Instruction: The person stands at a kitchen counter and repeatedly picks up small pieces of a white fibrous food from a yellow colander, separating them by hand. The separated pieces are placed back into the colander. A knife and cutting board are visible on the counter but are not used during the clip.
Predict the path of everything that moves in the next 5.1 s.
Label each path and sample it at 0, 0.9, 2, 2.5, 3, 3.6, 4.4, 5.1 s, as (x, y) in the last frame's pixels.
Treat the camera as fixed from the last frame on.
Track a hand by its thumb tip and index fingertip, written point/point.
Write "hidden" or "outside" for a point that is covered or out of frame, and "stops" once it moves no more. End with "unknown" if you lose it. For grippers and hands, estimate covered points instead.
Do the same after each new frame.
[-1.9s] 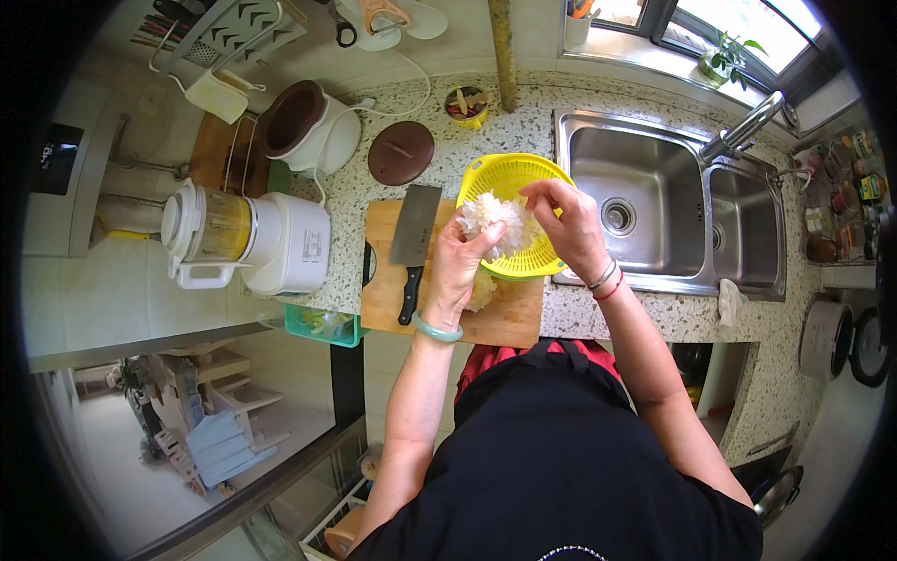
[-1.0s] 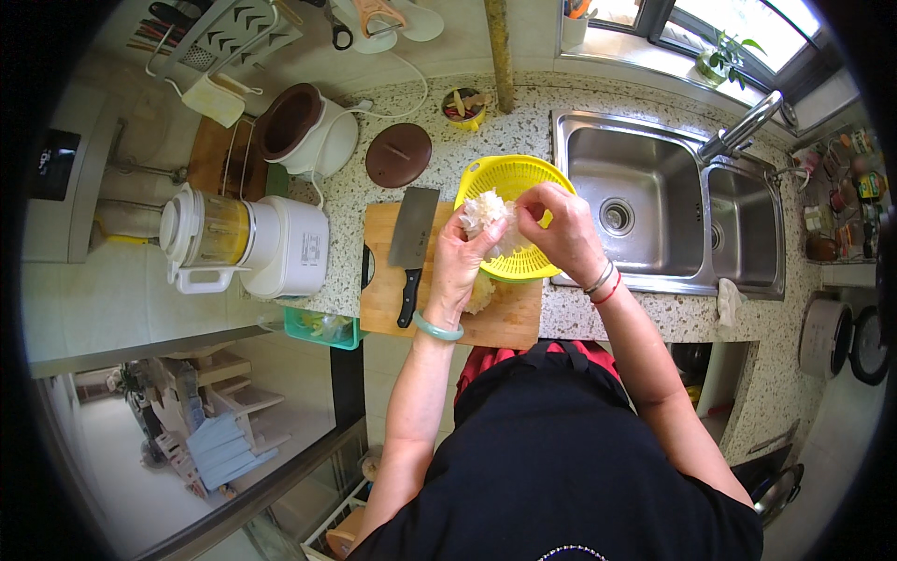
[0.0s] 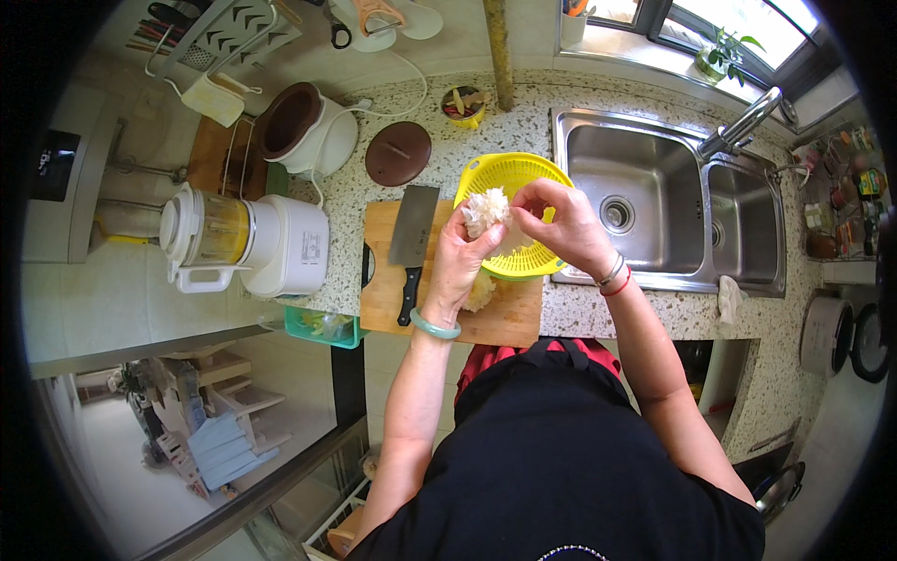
right hand: (517, 214)/(520, 209) (529, 196)/(532, 187) (519, 208)/(525, 203) (532, 189)/(531, 179) (516, 213)/(518, 203) (521, 209)/(524, 203) (515, 221)/(521, 214) (526, 212)/(526, 205)

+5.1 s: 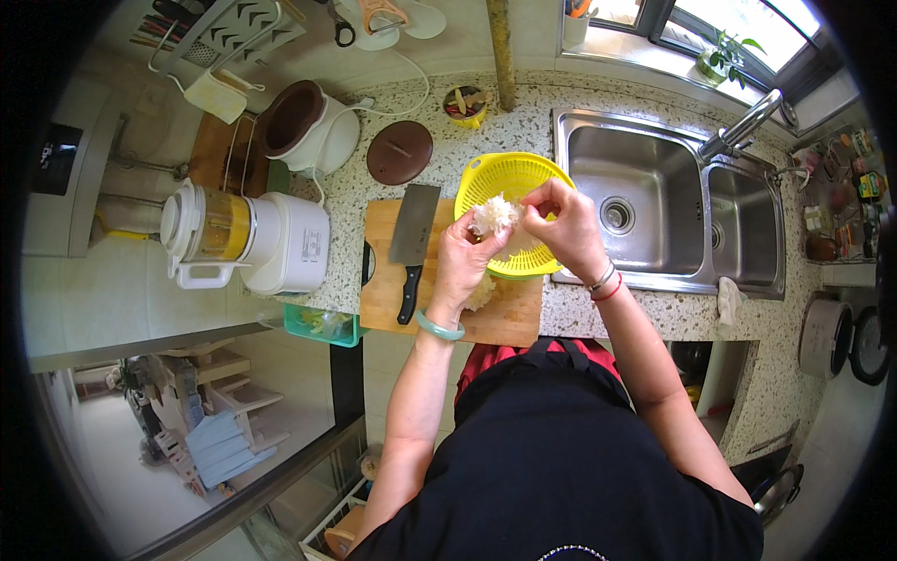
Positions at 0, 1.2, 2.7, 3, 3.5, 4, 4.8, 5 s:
left hand: (510, 229)/(504, 209) (491, 225)/(499, 204) (511, 222)/(509, 202) (518, 222)/(514, 204) (503, 217)/(502, 203) (522, 221)/(520, 205) (516, 217)/(514, 202) (514, 215)/(512, 203)
right hand: (527, 210)/(527, 204) (525, 212)/(519, 196) (518, 223)/(536, 223) (525, 222)/(535, 221) (520, 219)/(524, 211) (528, 210)/(533, 206) (522, 217)/(530, 217) (526, 215)/(534, 216)

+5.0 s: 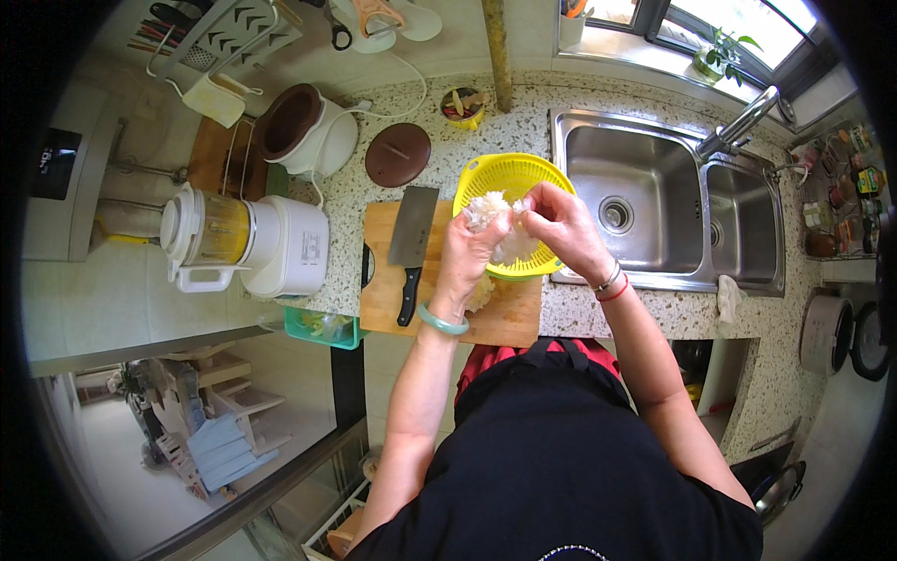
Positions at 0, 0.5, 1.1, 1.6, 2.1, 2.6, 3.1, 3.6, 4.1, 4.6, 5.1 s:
left hand: (511, 216)/(509, 204) (517, 214)/(512, 201) (500, 215)/(505, 204) (501, 210)/(502, 199) (511, 216)/(511, 203) (507, 214)/(507, 202) (501, 209)/(505, 197) (506, 206)/(510, 193) (507, 203)/(506, 194) (505, 211)/(506, 200) (485, 200)/(498, 190)
right hand: (523, 216)/(531, 216) (522, 216)/(529, 206) (531, 201)/(522, 199) (526, 197)/(525, 185) (518, 207)/(524, 210) (526, 206)/(525, 207) (535, 197)/(539, 197) (520, 203)/(522, 197) (523, 207)/(526, 201) (521, 205)/(526, 199) (535, 193)/(536, 184)

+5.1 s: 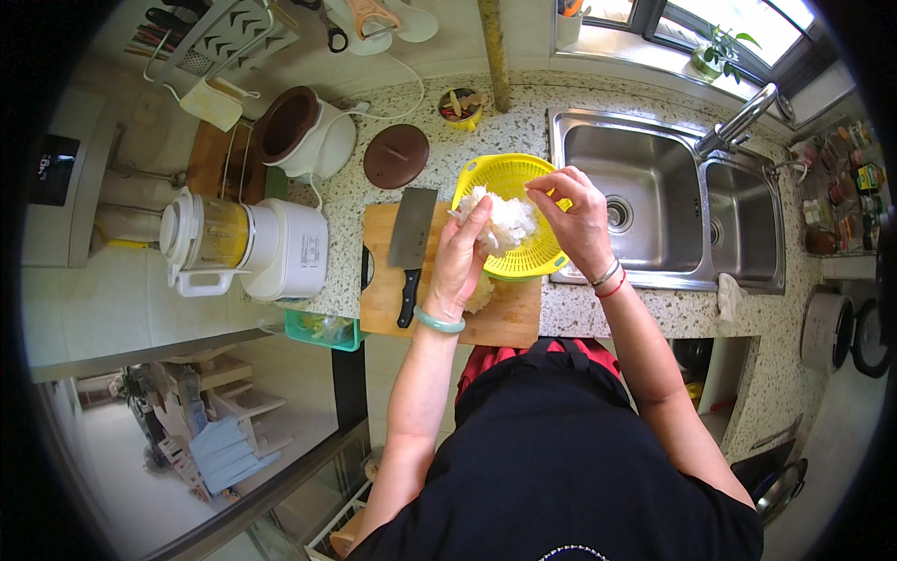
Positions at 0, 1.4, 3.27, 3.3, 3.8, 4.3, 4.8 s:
left hand: (484, 202)/(497, 191) (472, 212)/(485, 195) (481, 220)/(494, 203) (482, 221)/(495, 204) (482, 217)/(497, 199) (483, 222)/(493, 203) (484, 227)/(493, 206)
right hand: (534, 194)/(536, 185) (534, 186)/(535, 176) (531, 192)/(529, 183) (530, 191)/(527, 182) (521, 203)/(512, 200) (522, 213)/(518, 204) (532, 195)/(528, 187)

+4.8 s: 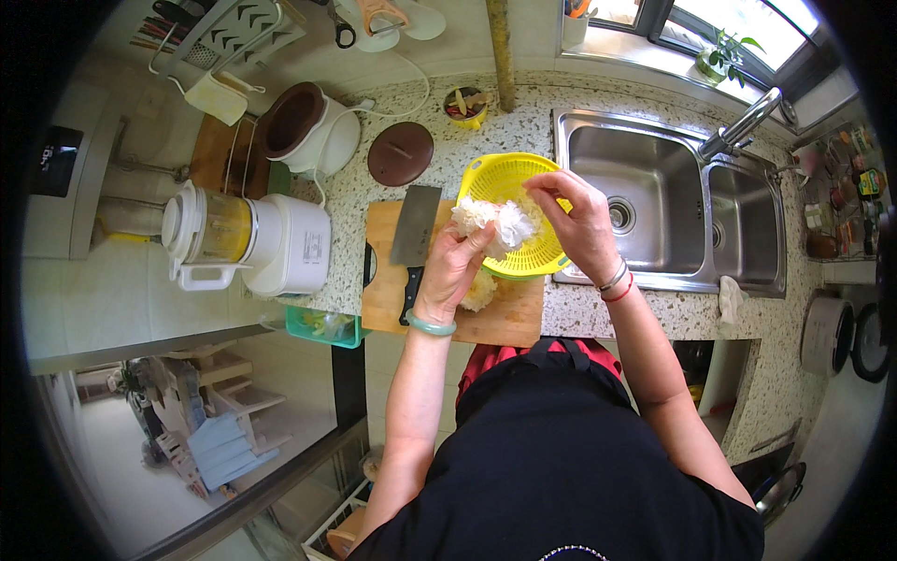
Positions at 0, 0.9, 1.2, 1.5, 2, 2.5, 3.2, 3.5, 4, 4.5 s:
right hand: (537, 194)/(533, 186) (522, 215)/(517, 205) (523, 218)/(524, 210) (521, 219)/(523, 210) (520, 216)/(525, 208) (521, 213)/(518, 205) (520, 217)/(514, 208) (517, 212)/(520, 205) (529, 194)/(523, 192) (520, 205)/(523, 190)

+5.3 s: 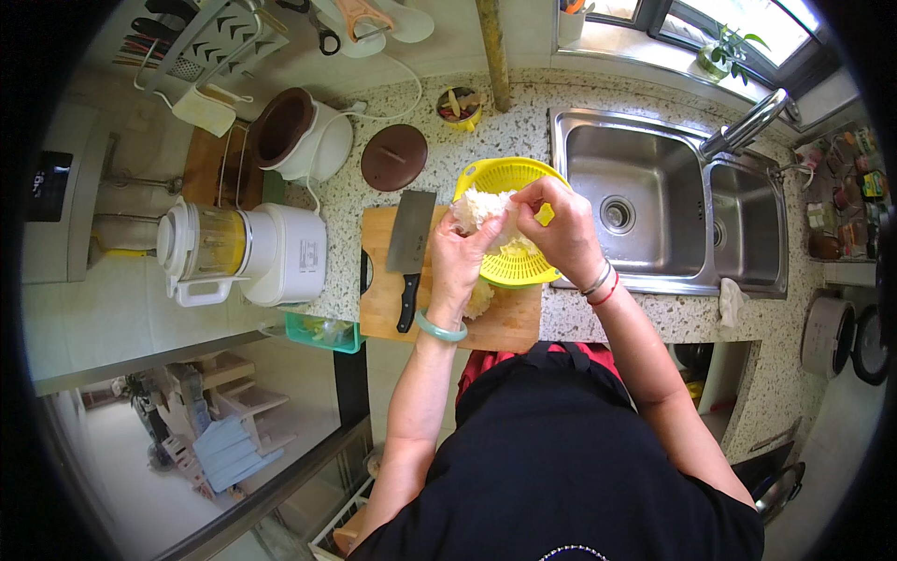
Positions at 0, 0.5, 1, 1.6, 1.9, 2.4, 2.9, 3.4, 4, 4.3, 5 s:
left hand: (502, 216)/(493, 200) (495, 217)/(493, 198) (497, 220)/(490, 203) (498, 222)/(489, 205) (484, 221)/(482, 203) (479, 218)/(486, 204) (483, 219)/(478, 200) (491, 221)/(481, 202) (469, 214)/(475, 200) (476, 212)/(477, 196) (492, 212)/(489, 197)
right hand: (523, 205)/(523, 198) (530, 191)/(531, 181) (510, 216)/(518, 204) (513, 213)/(522, 207) (519, 205)/(521, 208) (522, 205)/(523, 192) (516, 216)/(521, 205) (517, 213)/(524, 207) (533, 195)/(532, 185) (523, 205)/(526, 201) (514, 218)/(520, 207)

